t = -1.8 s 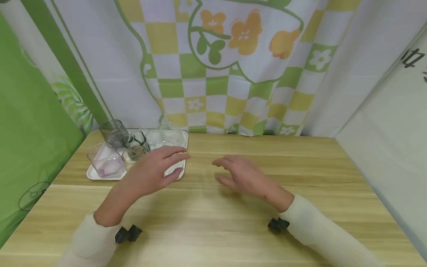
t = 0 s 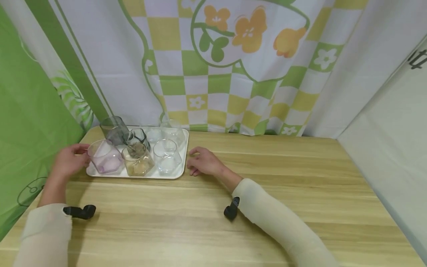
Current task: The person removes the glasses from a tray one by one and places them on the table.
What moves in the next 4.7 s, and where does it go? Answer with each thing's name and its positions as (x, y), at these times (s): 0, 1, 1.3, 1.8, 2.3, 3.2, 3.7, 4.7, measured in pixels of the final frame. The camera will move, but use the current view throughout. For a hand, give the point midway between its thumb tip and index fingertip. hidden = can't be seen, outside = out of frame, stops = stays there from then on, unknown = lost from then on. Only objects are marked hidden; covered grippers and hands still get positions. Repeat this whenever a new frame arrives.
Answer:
white rectangular tray: (140, 153) (139, 153) (140, 153) (148, 155) (161, 157) (183, 158) (189, 159) (189, 159)
clear faceted glass: (166, 156) (166, 157) (167, 157) (175, 158) (189, 160) (214, 163) (221, 164) (221, 164)
clear faceted glass: (172, 133) (172, 133) (173, 133) (180, 135) (193, 138) (215, 139) (221, 139) (221, 140)
amber faceted glass: (138, 160) (138, 161) (139, 161) (147, 163) (161, 164) (186, 166) (191, 167) (192, 166)
pink faceted glass: (105, 157) (106, 158) (106, 158) (115, 160) (129, 161) (154, 162) (160, 163) (160, 162)
smoky gray glass: (115, 131) (115, 132) (115, 132) (123, 134) (135, 134) (158, 135) (163, 136) (163, 136)
dark green textured glass: (137, 142) (137, 142) (138, 142) (145, 144) (158, 144) (181, 146) (186, 147) (186, 146)
small clear glass: (153, 134) (153, 135) (154, 135) (161, 136) (174, 136) (195, 137) (200, 138) (199, 137)
left hand: (95, 150) (97, 155) (97, 156) (106, 158) (120, 159) (144, 160) (149, 160) (150, 159)
right hand: (192, 158) (188, 158) (188, 158) (197, 159) (208, 161) (230, 163) (236, 163) (231, 153)

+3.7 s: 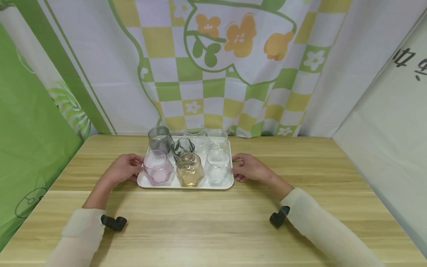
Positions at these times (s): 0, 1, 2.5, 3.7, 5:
clear faceted glass: (218, 166) (218, 166) (220, 164) (251, 143) (251, 143)
right hand: (233, 165) (227, 155) (223, 158) (255, 136) (254, 134)

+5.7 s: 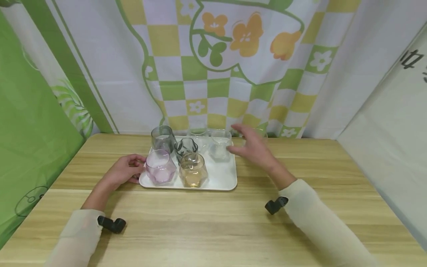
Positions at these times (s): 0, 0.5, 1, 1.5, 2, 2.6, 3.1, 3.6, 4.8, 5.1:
clear faceted glass: (220, 145) (220, 145) (220, 145) (220, 145) (220, 143) (225, 141) (248, 145) (272, 144) (284, 138) (282, 141)
right hand: (232, 137) (221, 136) (220, 138) (220, 138) (221, 136) (224, 137) (245, 140) (268, 137) (284, 130) (282, 134)

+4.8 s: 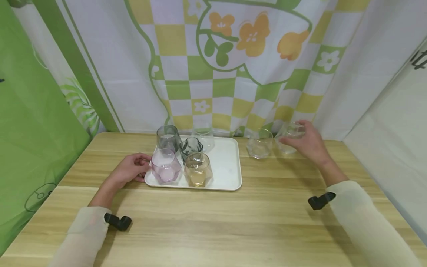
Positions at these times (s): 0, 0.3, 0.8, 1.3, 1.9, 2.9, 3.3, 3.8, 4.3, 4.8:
clear faceted glass: (290, 139) (287, 142) (284, 145) stops
right hand: (290, 130) (287, 135) (285, 137) (284, 138) (284, 137) (230, 154) (212, 158) (202, 159) (198, 160) (196, 163)

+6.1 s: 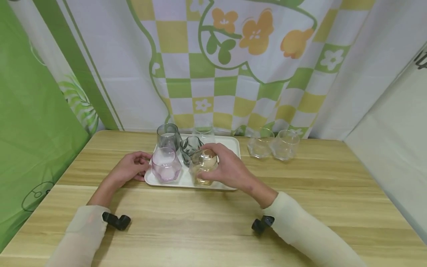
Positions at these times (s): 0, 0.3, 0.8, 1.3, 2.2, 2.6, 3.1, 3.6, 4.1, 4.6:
amber faceted glass: (204, 166) (211, 165) (233, 156) (271, 143) (317, 125) (321, 127) (318, 135) (313, 143) (311, 145) (309, 145)
right hand: (203, 161) (209, 160) (233, 150) (268, 138) (318, 115) (324, 117) (318, 126) (313, 135) (309, 137) (309, 137)

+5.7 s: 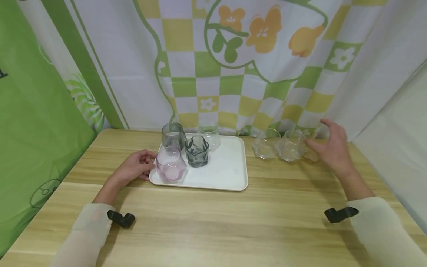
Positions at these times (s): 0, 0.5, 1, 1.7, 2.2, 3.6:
right hand: (314, 130) (282, 135) (248, 150) (210, 159) (195, 159) (171, 158)

